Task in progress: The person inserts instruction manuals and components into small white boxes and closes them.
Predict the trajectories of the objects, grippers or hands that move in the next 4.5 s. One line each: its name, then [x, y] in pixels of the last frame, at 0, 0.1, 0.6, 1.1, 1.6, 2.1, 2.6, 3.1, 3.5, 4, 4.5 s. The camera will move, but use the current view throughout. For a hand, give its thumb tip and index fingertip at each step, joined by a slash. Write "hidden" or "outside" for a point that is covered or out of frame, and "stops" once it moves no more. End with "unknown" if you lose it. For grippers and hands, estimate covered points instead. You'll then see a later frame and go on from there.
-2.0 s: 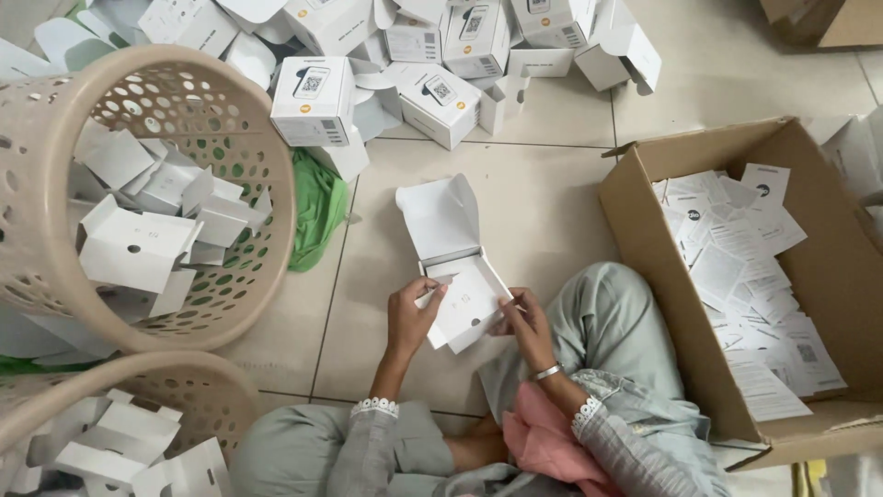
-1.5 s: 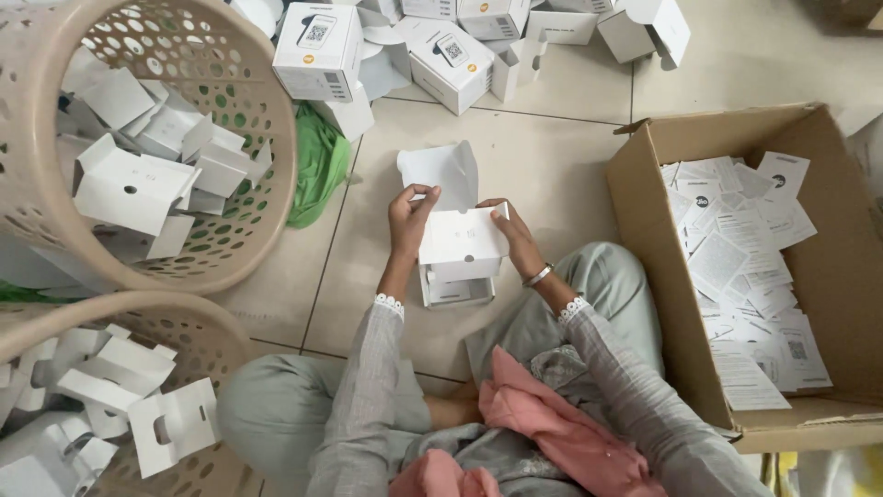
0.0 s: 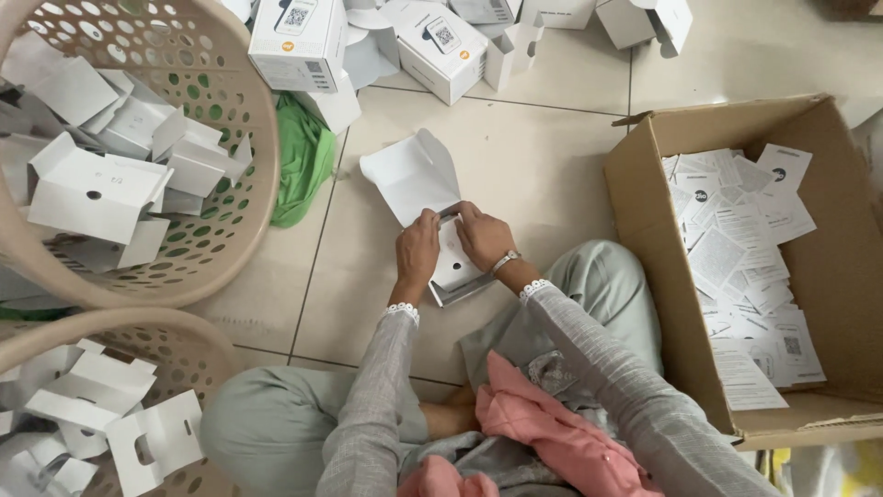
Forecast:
white product box with hinged lid: [435, 228] [435, 227] [429, 221] [435, 220] [433, 219] [439, 219] [443, 219] [448, 225] [445, 224] [438, 228] [440, 258]
white cardboard insert with round hole: [454, 257] [454, 256] [452, 254] [457, 250] [456, 256] [456, 255] [461, 250] [473, 263] [467, 250] [443, 245] [442, 277]
left hand: [439, 217]/[431, 222] [438, 218]/[433, 221] [428, 229]/[433, 212] [438, 231]/[434, 222] [433, 234]/[437, 220] [431, 237]/[441, 221] [432, 235]/[440, 217] [488, 283]/[451, 225] [471, 276]/[450, 226] [382, 210]/[398, 217] [371, 214]/[404, 196]
right hand: [457, 223]/[456, 212] [458, 222]/[457, 212] [447, 219]/[442, 211] [465, 209]/[458, 205] [446, 215]/[446, 207] [455, 215]/[461, 211] [466, 210]/[466, 206] [451, 218]/[459, 210] [466, 253]/[475, 217] [466, 268]/[457, 236] [483, 263]/[477, 240]

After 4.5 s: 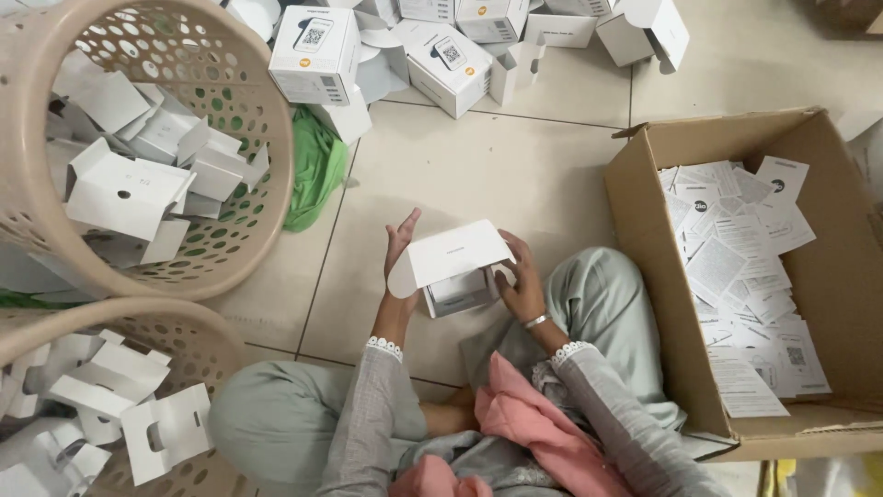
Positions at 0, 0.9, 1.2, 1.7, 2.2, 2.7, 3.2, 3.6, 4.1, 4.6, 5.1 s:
white product box with hinged lid: [454, 269] [460, 273] [457, 282] [446, 255] [437, 243] [795, 213] outside outside stops
left hand: [388, 225]/[420, 209] [413, 242]/[422, 231] [434, 274]/[422, 267] [398, 222]/[428, 228] [414, 236]/[405, 228] [841, 305]/[841, 254] outside outside outside outside [730, 277]/[722, 240]
right hand: [495, 274]/[491, 252] [509, 259]/[506, 254] [473, 278]/[481, 262] [465, 231]/[460, 235] [453, 231]/[465, 210] [873, 284]/[817, 247] outside outside outside outside [698, 322]/[758, 295]

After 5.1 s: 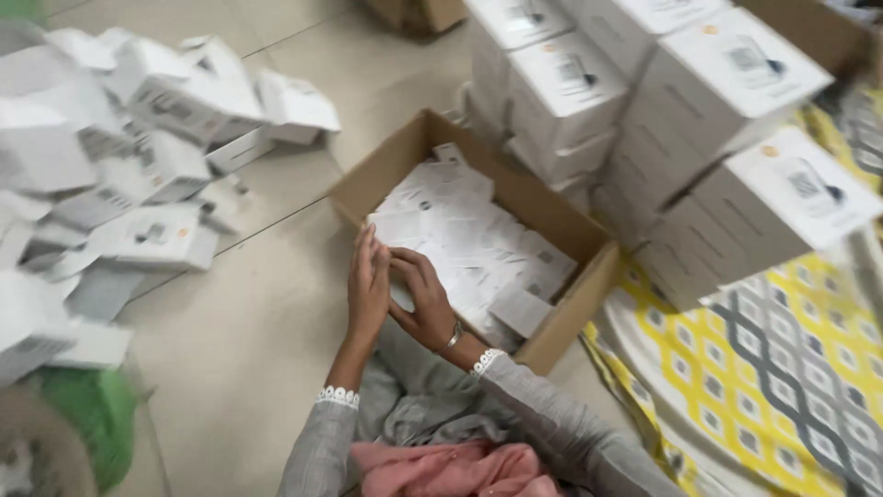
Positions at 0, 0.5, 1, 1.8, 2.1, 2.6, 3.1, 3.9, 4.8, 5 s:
white product box with hinged lid: [155, 240] [155, 240] [171, 219] [246, 303] [283, 329] [265, 343] [238, 346] [257, 345] stops
white instruction manual with logo: hidden hidden hidden hidden hidden hidden hidden [452, 244] [427, 220] [428, 221]
left hand: [385, 250]/[373, 225] [225, 302]/[206, 297] [197, 204]/[163, 188] [262, 318]/[258, 311] [303, 367]/[287, 359] [245, 383]/[213, 372] [173, 361]/[129, 395] [425, 237]/[435, 244] [420, 227]/[425, 223] [412, 223]/[417, 216]
right hand: [382, 298]/[388, 257] [288, 323]/[254, 280] [317, 328]/[274, 271] [311, 311]/[293, 281] [317, 325]/[319, 326] [262, 377]/[261, 367] [323, 380]/[318, 380] [442, 269]/[461, 226] [450, 216]/[437, 228] [441, 237]/[452, 226]

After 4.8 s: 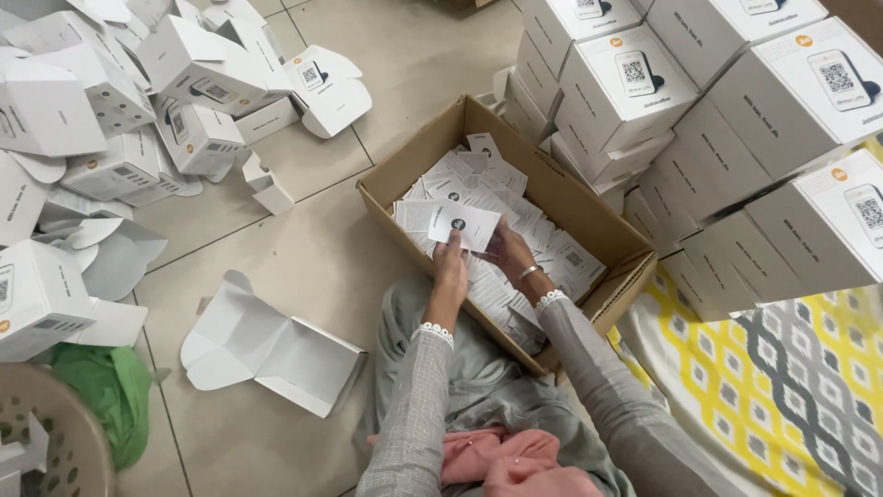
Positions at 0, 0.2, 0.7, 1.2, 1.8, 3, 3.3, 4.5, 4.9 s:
white product box with hinged lid: [283, 352] [283, 352] [283, 352] [283, 352] [283, 352] [259, 371] [263, 360] [273, 367] [273, 367]
white instruction manual with logo: [464, 225] [463, 225] [474, 228] [487, 233] [476, 227] [284, 381] [298, 392] [275, 446] [275, 446]
left hand: [455, 232]/[458, 225] [448, 228]/[452, 219] [451, 237]/[462, 229] [469, 232]/[481, 228] [462, 231]/[462, 229] [278, 371]/[280, 365] [282, 370]/[262, 371] outside outside
right hand: [491, 224]/[475, 235] [476, 242]/[487, 231] [513, 234]/[513, 231] [517, 223]/[521, 217] [507, 240]/[510, 225] [318, 361]/[310, 358] [328, 370]/[316, 343] outside outside

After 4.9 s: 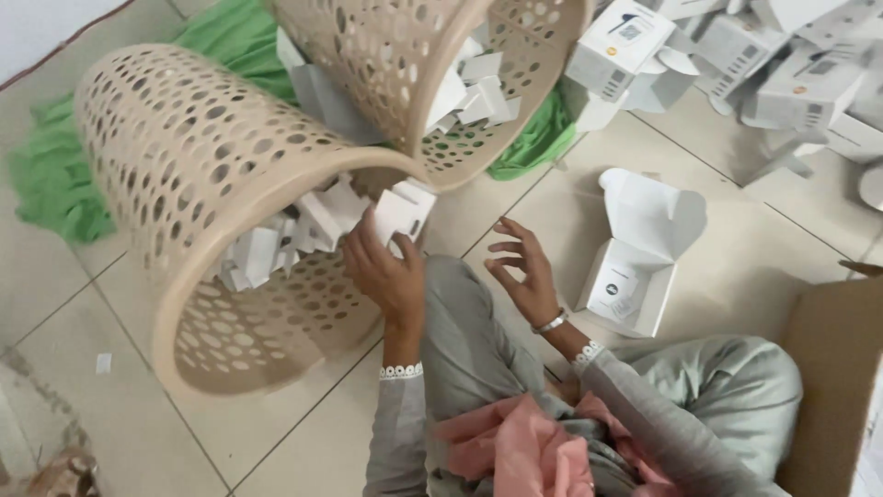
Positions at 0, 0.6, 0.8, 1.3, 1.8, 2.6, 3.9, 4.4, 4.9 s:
white cardboard insert with slot: [403, 214] [643, 299] [635, 300] [630, 290] [622, 295] [619, 305] [635, 310] [617, 304] [616, 295]
left hand: [391, 234]/[369, 209] [649, 278]/[659, 263] [639, 274]/[648, 266] [633, 276]/[643, 261] [626, 283]/[634, 245] [622, 274]/[637, 264] [648, 280]/[651, 265] [621, 276]/[640, 269] [524, 146]/[525, 133]
right hand: [487, 268]/[500, 223] [663, 344]/[665, 309] [649, 332]/[650, 305] [643, 322]/[645, 303] [641, 327]/[646, 314] [636, 322]/[637, 308] [678, 308]/[687, 290] [634, 332]/[626, 315] [545, 275]/[534, 236]

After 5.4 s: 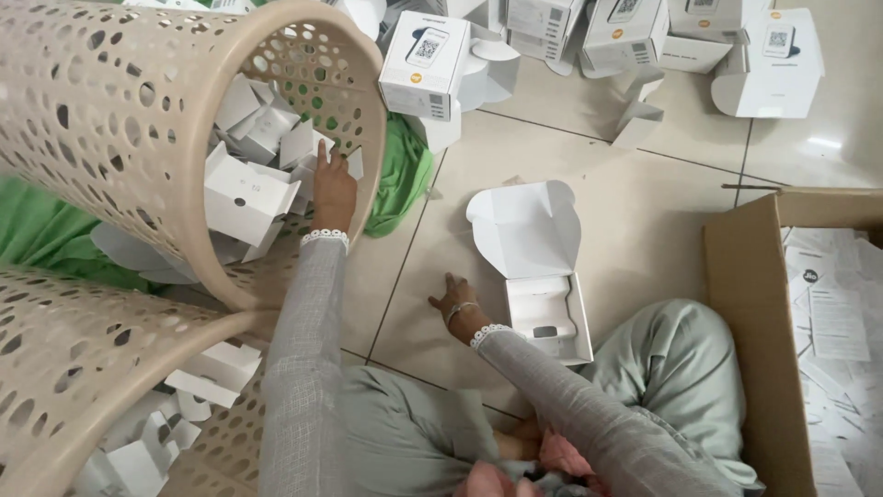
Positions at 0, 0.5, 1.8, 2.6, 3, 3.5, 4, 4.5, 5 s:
white cardboard insert with round hole: [315, 168] [419, 183] [552, 329] [552, 324] [553, 320] [553, 308] [571, 308] stops
left hand: [347, 186]/[342, 182] [397, 181]/[390, 166] [526, 281]/[530, 278] [529, 293]/[527, 283] [509, 267]/[506, 265] [529, 298]/[511, 272] [541, 273]/[511, 250] [607, 198]/[605, 175] [460, 223]/[423, 223]
right hand: [463, 318]/[429, 297] [473, 320]/[435, 301] [557, 292]/[545, 287] [558, 303]/[561, 278] [557, 340]/[574, 289] [563, 323]/[569, 291] [565, 304]/[558, 279] [614, 243]/[600, 233] [585, 269]/[569, 256]

